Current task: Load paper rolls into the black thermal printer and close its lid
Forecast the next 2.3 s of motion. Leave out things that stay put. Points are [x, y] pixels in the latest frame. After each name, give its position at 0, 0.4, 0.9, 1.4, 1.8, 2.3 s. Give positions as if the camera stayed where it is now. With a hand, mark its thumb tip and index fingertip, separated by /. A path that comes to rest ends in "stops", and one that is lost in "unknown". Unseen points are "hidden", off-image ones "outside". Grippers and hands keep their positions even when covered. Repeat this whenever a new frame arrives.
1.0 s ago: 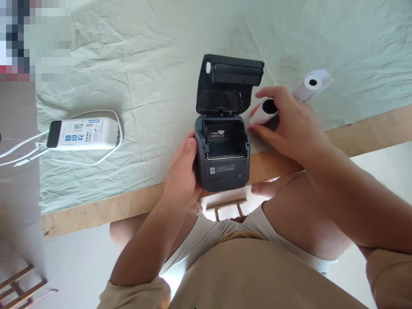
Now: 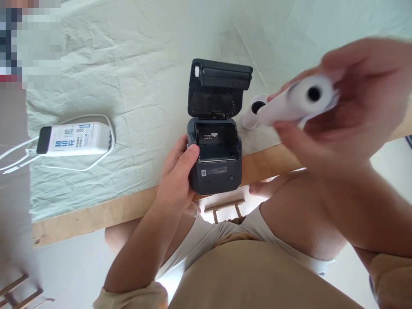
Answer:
paper roll with narrow core: [262, 108] [220, 134] [204, 153] [219, 158] hidden hidden
left hand: [200, 134]/[204, 136] [199, 137]/[203, 136] [207, 148]/[201, 134] [222, 164]/[203, 129] [213, 142]/[208, 139] [188, 131]/[199, 135]

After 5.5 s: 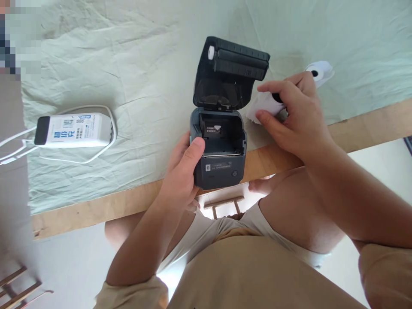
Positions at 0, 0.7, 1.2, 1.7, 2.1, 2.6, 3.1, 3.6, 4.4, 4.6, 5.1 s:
paper roll with wide black core: [267, 105] [265, 108] [249, 117] [224, 131] [217, 146] [222, 144] [221, 149] hidden hidden hidden hidden

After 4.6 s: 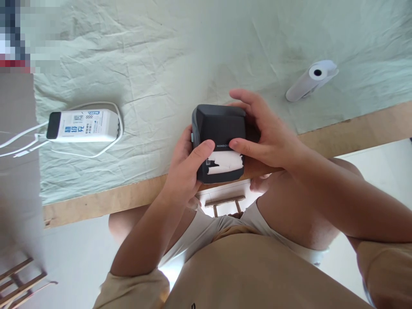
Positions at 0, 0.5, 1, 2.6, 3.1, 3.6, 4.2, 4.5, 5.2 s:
paper roll with narrow core: [308, 82] [308, 82] [308, 82] [308, 82] [308, 79] [247, 126] [217, 142] [224, 142] hidden
left hand: [218, 132]/[211, 128] [192, 121]/[206, 129] [189, 124]/[203, 134] [206, 124]/[210, 129] [206, 127]/[209, 127] [206, 125]/[208, 127] [213, 133]/[209, 125] [227, 154]/[196, 110] [224, 135]/[216, 129]
right hand: [228, 143]/[221, 97] [228, 139]/[218, 107] [233, 145]/[232, 108] [259, 113]/[266, 88] [289, 91]/[302, 54] [238, 140]/[238, 117] [218, 156]/[228, 165] [250, 121]/[257, 65] [230, 139]/[259, 141]

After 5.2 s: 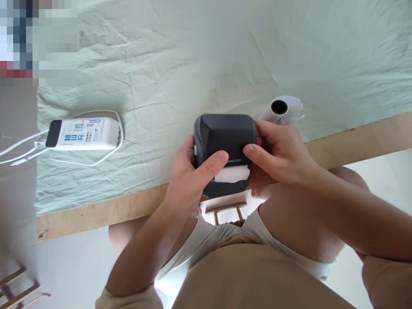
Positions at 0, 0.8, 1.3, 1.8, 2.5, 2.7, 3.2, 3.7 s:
black thermal printer: [225, 153] [219, 146] [214, 145] [221, 146] [222, 151] stops
paper roll with wide black core: [276, 112] [276, 112] [276, 112] [276, 112] [276, 112] [276, 112] [276, 112] [268, 123]
paper roll with narrow core: hidden hidden hidden [226, 142] [267, 130] [356, 66] [300, 93] [303, 91]
left hand: [228, 147]/[219, 139] [214, 133]/[216, 129] [187, 124]/[200, 132] [193, 120]/[207, 136] [209, 130]/[215, 144] [205, 130]/[212, 142] [213, 129]/[217, 131] [210, 130]/[217, 135]
right hand: [234, 149]/[263, 151] [226, 153]/[249, 147] [227, 148]/[256, 144] [269, 120]/[300, 137] [258, 129]/[270, 109] [312, 72]/[340, 76] [281, 113]/[298, 79] [255, 133]/[258, 117]

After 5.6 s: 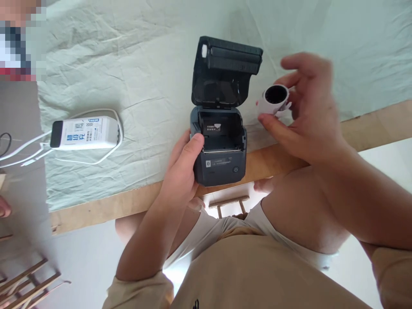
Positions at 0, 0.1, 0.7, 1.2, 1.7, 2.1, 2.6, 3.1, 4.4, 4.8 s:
paper roll with wide black core: hidden [279, 96] [224, 136] [228, 145] hidden hidden hidden hidden [228, 137] [290, 103]
left hand: [203, 128]/[214, 133] [209, 129]/[214, 134] [206, 131]/[214, 133] [224, 157]/[207, 120] [223, 157]/[205, 119] [214, 133]/[213, 129] [191, 124]/[200, 136] [188, 126]/[200, 140] [204, 125]/[211, 131] [199, 120]/[210, 132]

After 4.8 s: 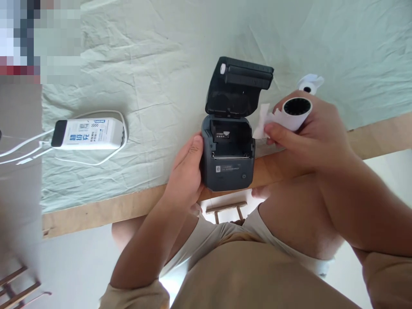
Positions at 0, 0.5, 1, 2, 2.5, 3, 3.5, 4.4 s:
paper roll with wide black core: [291, 115] [265, 116] stops
paper roll with narrow core: [308, 87] [308, 87] [303, 92] [301, 93] [346, 74] [319, 99] [226, 138] hidden
left hand: [207, 127]/[216, 139] [198, 130]/[213, 139] [209, 130]/[216, 142] [203, 129]/[214, 142] unknown
right hand: [256, 128]/[272, 123] [250, 132]/[251, 103] [285, 107]/[294, 83] [287, 112]/[294, 76] [315, 83]/[344, 52] [281, 110]/[282, 88] [242, 137]/[228, 140] unknown

